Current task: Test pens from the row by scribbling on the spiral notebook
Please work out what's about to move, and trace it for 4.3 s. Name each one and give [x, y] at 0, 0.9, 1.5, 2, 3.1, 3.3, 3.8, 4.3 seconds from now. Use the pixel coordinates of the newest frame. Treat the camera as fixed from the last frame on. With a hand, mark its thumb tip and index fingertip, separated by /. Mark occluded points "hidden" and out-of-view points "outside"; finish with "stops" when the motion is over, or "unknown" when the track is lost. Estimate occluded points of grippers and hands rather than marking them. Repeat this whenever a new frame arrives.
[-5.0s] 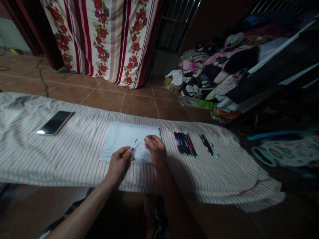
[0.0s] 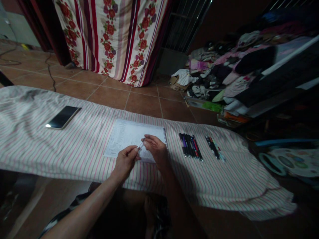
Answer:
pink pen body with ink refill: [140, 148] [135, 142] [137, 142] hidden [142, 146] stops
pink pen upper barrel: [144, 140] [151, 141] [152, 137] [155, 134] stops
left hand: [139, 149]/[140, 149] [135, 144]/[135, 144] [137, 146]/[137, 146] unknown
right hand: [144, 142]/[145, 136] [152, 142]/[153, 142] [152, 138]/[150, 136] [156, 134]/[156, 132] stops

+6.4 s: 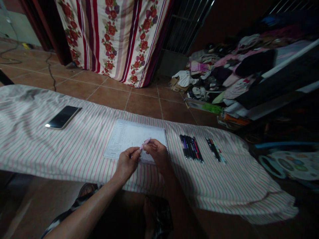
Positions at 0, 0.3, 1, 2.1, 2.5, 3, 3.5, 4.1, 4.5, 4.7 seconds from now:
pink pen body with ink refill: [141, 149] [140, 150] [139, 171] hidden hidden hidden hidden hidden hidden hidden
pink pen upper barrel: [146, 142] [146, 143] [151, 163] hidden hidden hidden hidden hidden hidden hidden
left hand: [142, 150]/[143, 150] [142, 153]/[143, 151] [143, 175]/[143, 171] unknown
right hand: [144, 145]/[145, 143] [143, 146]/[145, 145] [139, 171]/[147, 170] unknown

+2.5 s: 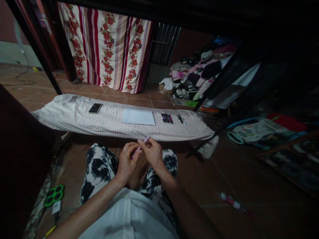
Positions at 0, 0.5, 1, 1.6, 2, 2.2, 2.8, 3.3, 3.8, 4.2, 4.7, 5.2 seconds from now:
pink pen body with ink refill: [137, 151] [141, 145] [143, 141] [143, 146] [144, 143] [144, 142] [143, 142] [141, 139] [134, 144] [134, 143] stops
pink pen upper barrel: [146, 140] [149, 137] [149, 133] [150, 134] [151, 132] [152, 132] [151, 131] [153, 127] [145, 134] [143, 133] [141, 132] [139, 134]
left hand: [140, 150]/[141, 147] [145, 147]/[145, 142] [145, 142]/[145, 140] [144, 139]/[146, 140] [145, 137]/[145, 137] [146, 138]/[146, 135] [146, 137]/[146, 136] [136, 136]/[141, 139] [137, 144]/[140, 144] [136, 145]/[138, 144] [133, 143]/[135, 143] [134, 144]/[137, 146]
right hand: [139, 140]/[144, 147] [143, 138]/[147, 144] [145, 136]/[148, 142] [148, 136]/[146, 134] [148, 137]/[146, 135] [148, 137]/[146, 134] [146, 135]/[145, 134] [148, 129]/[149, 128] [141, 136]/[141, 135] [139, 136]/[139, 133] [141, 131]/[144, 119] [144, 135]/[136, 133]

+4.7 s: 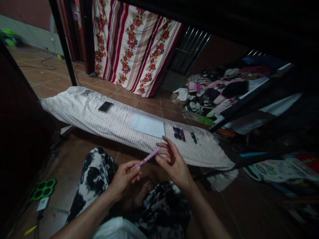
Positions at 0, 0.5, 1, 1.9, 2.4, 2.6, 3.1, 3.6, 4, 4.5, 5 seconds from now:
pink pen body with ink refill: [142, 162] [142, 167] [144, 167] [140, 166] [140, 166] [140, 166] [145, 167] [146, 169] [148, 170] [149, 172] [152, 173]
pink pen upper barrel: [154, 153] [153, 161] [155, 161] [152, 161] [152, 161] [154, 161] [160, 163] [155, 167] [155, 169] hidden hidden
left hand: [142, 166]/[144, 165] [143, 170]/[146, 170] [144, 170]/[147, 170] [144, 168]/[145, 166] [144, 168]/[145, 166] [143, 168]/[145, 166] [145, 169]/[148, 169] [143, 172]/[148, 169] [144, 174]/[149, 170] [146, 178]/[152, 174] [152, 177]/[156, 174]
right hand: [156, 156]/[161, 139] [159, 163]/[150, 158] [160, 162]/[154, 162] [155, 162]/[150, 162] [153, 162]/[150, 162] [153, 162]/[152, 162] [156, 163]/[156, 167] [155, 162]/[163, 175] [154, 162]/[161, 175] [152, 166]/[160, 179] [155, 167]/[161, 181]

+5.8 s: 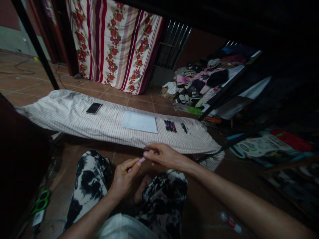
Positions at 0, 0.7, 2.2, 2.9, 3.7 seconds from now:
left hand: [141, 163]/[145, 162] [143, 163]/[146, 162] [139, 162]/[141, 158] [146, 168]/[146, 160] [146, 166]/[147, 161]
right hand: [144, 155]/[143, 156] [145, 157]/[144, 154] [147, 155]/[144, 145] [150, 157]/[151, 156] [149, 160]/[145, 156]

